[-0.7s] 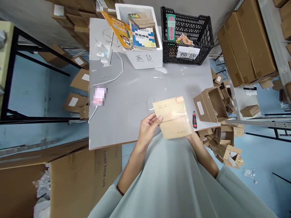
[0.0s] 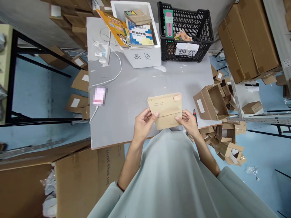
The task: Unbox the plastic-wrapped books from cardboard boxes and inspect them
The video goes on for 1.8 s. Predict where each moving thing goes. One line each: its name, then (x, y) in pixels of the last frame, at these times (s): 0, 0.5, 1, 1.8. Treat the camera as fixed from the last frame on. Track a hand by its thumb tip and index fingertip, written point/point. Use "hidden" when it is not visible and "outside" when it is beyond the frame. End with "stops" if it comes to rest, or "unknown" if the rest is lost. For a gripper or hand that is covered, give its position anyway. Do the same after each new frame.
plastic-wrapped tan book: (166, 111) (170, 122) (165, 108) (169, 123)
left hand: (160, 114)/(159, 109) (162, 128)/(162, 121) (167, 119)/(164, 112) (160, 121)/(158, 122)
right hand: (175, 118)/(177, 114) (178, 119)/(180, 118) (167, 119)/(170, 109) (174, 124)/(172, 122)

